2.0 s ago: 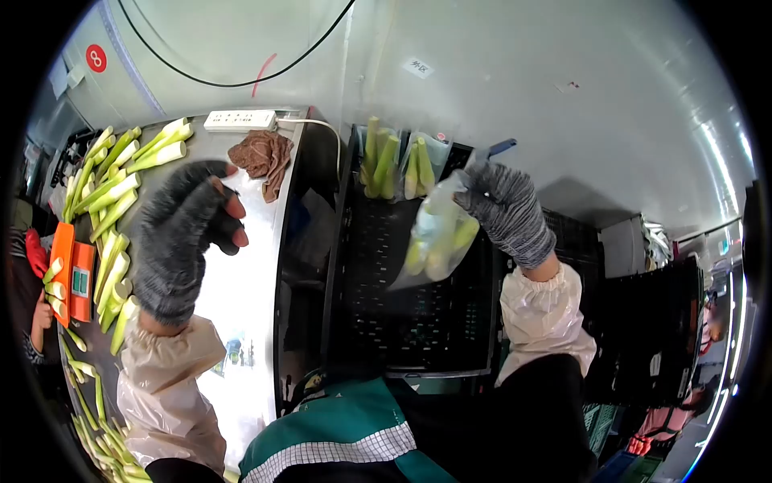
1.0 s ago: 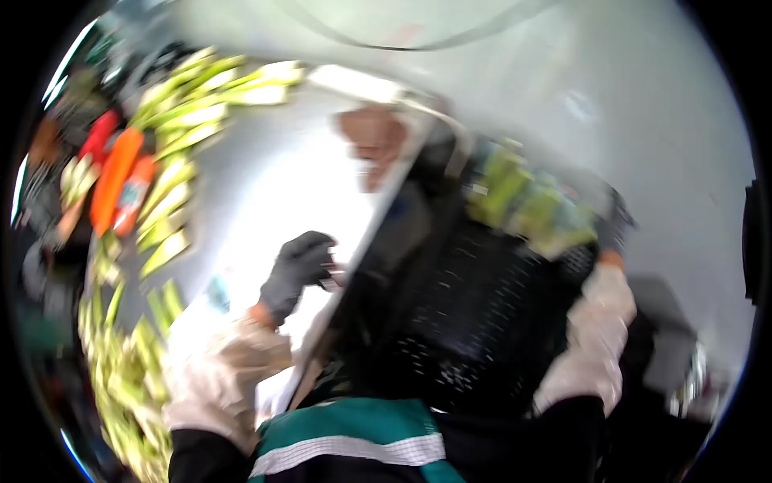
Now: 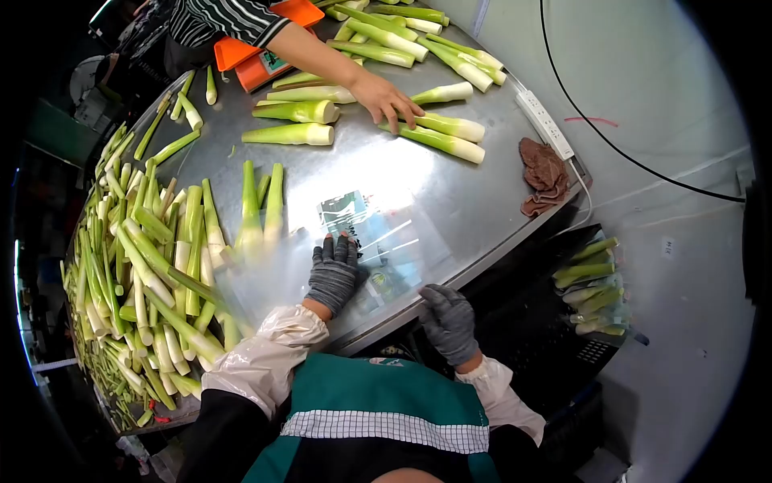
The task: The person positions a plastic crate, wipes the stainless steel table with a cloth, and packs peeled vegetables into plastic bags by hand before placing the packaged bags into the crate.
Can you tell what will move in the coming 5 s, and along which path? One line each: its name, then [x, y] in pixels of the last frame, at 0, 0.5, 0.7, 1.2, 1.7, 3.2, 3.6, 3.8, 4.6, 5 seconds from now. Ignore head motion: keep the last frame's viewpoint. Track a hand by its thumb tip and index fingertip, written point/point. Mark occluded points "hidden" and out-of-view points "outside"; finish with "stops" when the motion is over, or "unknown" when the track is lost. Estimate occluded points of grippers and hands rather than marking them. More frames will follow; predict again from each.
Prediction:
clear plastic bag with printed label: [362, 248] [364, 246] [359, 247] [354, 259] [314, 277] [268, 287] [377, 225] [347, 228] [349, 245] [339, 242]
bunch of three peeled green stalks: [442, 126] [442, 126] [442, 126] [442, 126] [442, 126] [439, 112] [549, 189] [536, 276] [463, 250] [432, 262]
left hand: [367, 276]/[351, 239] [352, 289]/[354, 265] [353, 301]/[350, 273] [389, 316]/[363, 292] [286, 317]/[291, 320] [204, 291]/[200, 263] [317, 233]/[320, 222] [373, 245]/[373, 227] [391, 261]/[390, 256] [362, 283]/[371, 271]
right hand: [424, 304]/[428, 290] [407, 249]/[408, 252] [402, 264]/[405, 269] [362, 283]/[375, 288] [310, 307]/[326, 311] [403, 104]/[409, 89] [611, 134]/[601, 119] [596, 210]/[584, 197] [523, 253]/[527, 246] [487, 265]/[485, 253]

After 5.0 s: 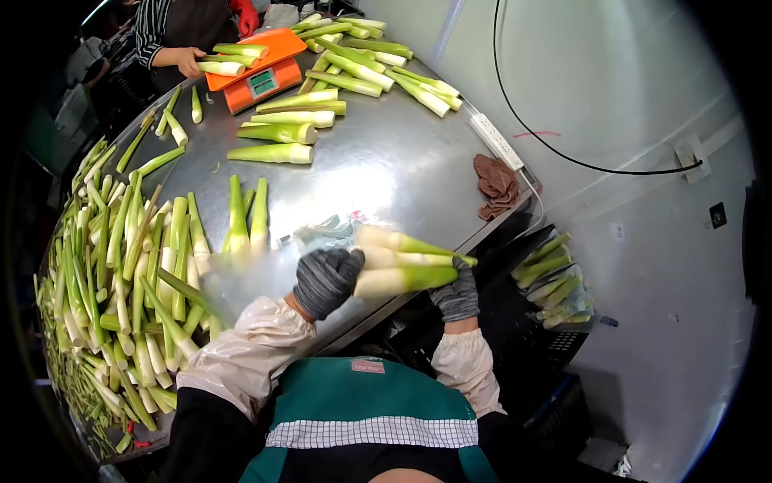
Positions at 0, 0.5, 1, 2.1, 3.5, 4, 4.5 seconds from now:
clear plastic bag with printed label: [326, 239] [331, 238] [331, 230] [332, 212] [328, 222] [330, 223] [344, 232]
bunch of three peeled green stalks: [404, 262] [409, 268] [388, 261] [397, 239] [362, 239] stops
left hand: [350, 269]/[358, 256] [363, 287]/[372, 278] [386, 275]/[380, 272] [358, 242]/[356, 236] [347, 277]/[329, 269] [347, 265]/[331, 256] [319, 247]/[311, 246]
right hand: [454, 256]/[451, 247] [462, 257]/[454, 247] [431, 259]/[418, 251] [478, 277]/[466, 274] [386, 238]/[395, 221] [375, 216]/[385, 212] [384, 207]/[382, 212]

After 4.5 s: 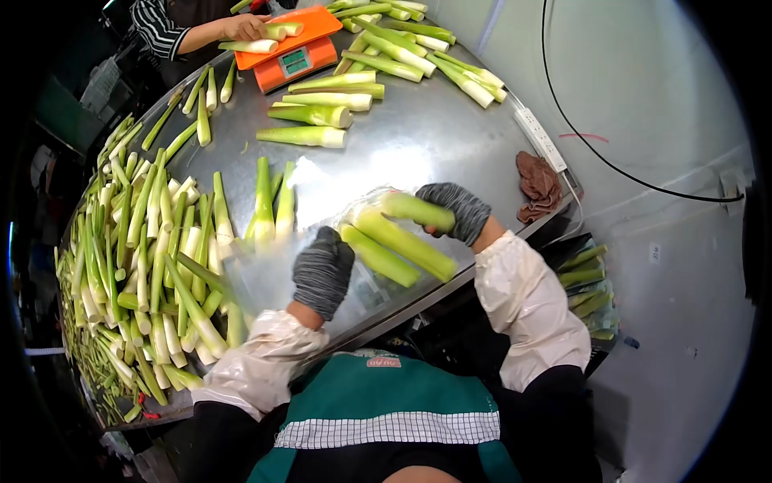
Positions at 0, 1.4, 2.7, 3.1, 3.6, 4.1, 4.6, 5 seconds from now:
clear plastic bag with printed label: [374, 229] [587, 319] [565, 278] [559, 275] [566, 285] stops
bunch of three peeled green stalks: [398, 239] [587, 331] [561, 282] [556, 277] [563, 287] stops
clear plastic bag with printed label: hidden hidden [403, 242] [403, 242] [403, 242] [381, 235] [364, 246] [355, 247]
left hand: [346, 244]/[338, 242] [711, 324]/[699, 311] [527, 319]/[531, 316] [535, 309]/[534, 306] [541, 310]/[544, 301] [416, 273]/[410, 244] unknown
right hand: [419, 204]/[417, 209] [651, 352]/[667, 325] [613, 268]/[610, 267] [602, 262]/[607, 261] [527, 310]/[528, 307] [555, 302]/[556, 291] [388, 263]/[400, 230] [379, 285]/[374, 266]

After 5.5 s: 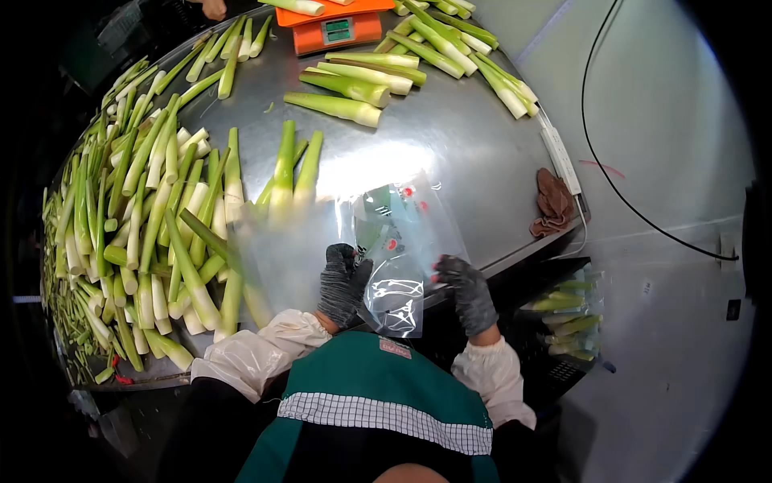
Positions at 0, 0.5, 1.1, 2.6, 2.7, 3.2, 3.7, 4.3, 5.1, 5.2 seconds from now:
clear plastic bag with printed label: [388, 260] [396, 257] [356, 235] [287, 216] [291, 217] [321, 210] [330, 157] [367, 173] [383, 196] [376, 189]
bunch of three peeled green stalks: [340, 97] [340, 97] [340, 97] [333, 95] [339, 97] [349, 79] [555, 195] [481, 206] [468, 218] [467, 220]
left hand: [368, 262]/[353, 254] [389, 275]/[362, 246] [356, 285]/[355, 276] [283, 218]/[277, 208] [290, 219]/[283, 213] [331, 257]/[334, 228] [367, 141]/[353, 146] [427, 186]/[420, 183] [407, 210]/[406, 207] [410, 213]/[410, 206]
right hand: [457, 267]/[451, 254] [421, 278]/[422, 283] [366, 265]/[368, 269] [314, 103]/[318, 63] [315, 102]/[321, 66] [321, 71]/[328, 42] [584, 129]/[553, 115] [540, 212]/[531, 207] [509, 223]/[523, 215] [507, 223]/[515, 215]

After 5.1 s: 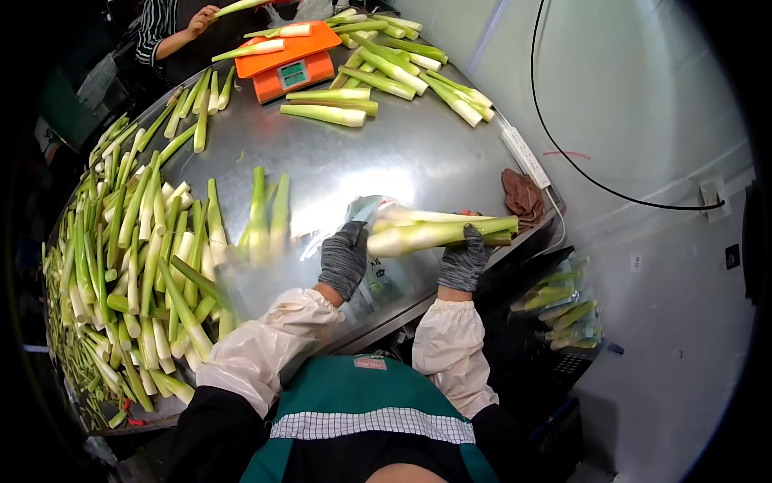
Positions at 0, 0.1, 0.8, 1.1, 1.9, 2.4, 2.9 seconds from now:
clear plastic bag with printed label: [344, 223] [337, 218] [330, 215] [330, 201] [348, 203] [346, 203] [339, 208]
bunch of three peeled green stalks: [432, 231] [433, 232] [410, 251] [402, 246] [400, 244] [404, 240] [388, 242]
left hand: [367, 232]/[367, 230] [369, 235]/[370, 229] [358, 262]/[358, 241] [357, 253]/[365, 232] [359, 251]/[362, 219] [358, 248]/[356, 235] [361, 272]/[356, 259]
right hand: [468, 227]/[483, 217] [467, 228]/[476, 219] [442, 251]/[437, 245] [437, 246]/[432, 244] [439, 250]/[424, 245] [457, 261]/[441, 255] [378, 258]/[359, 263]

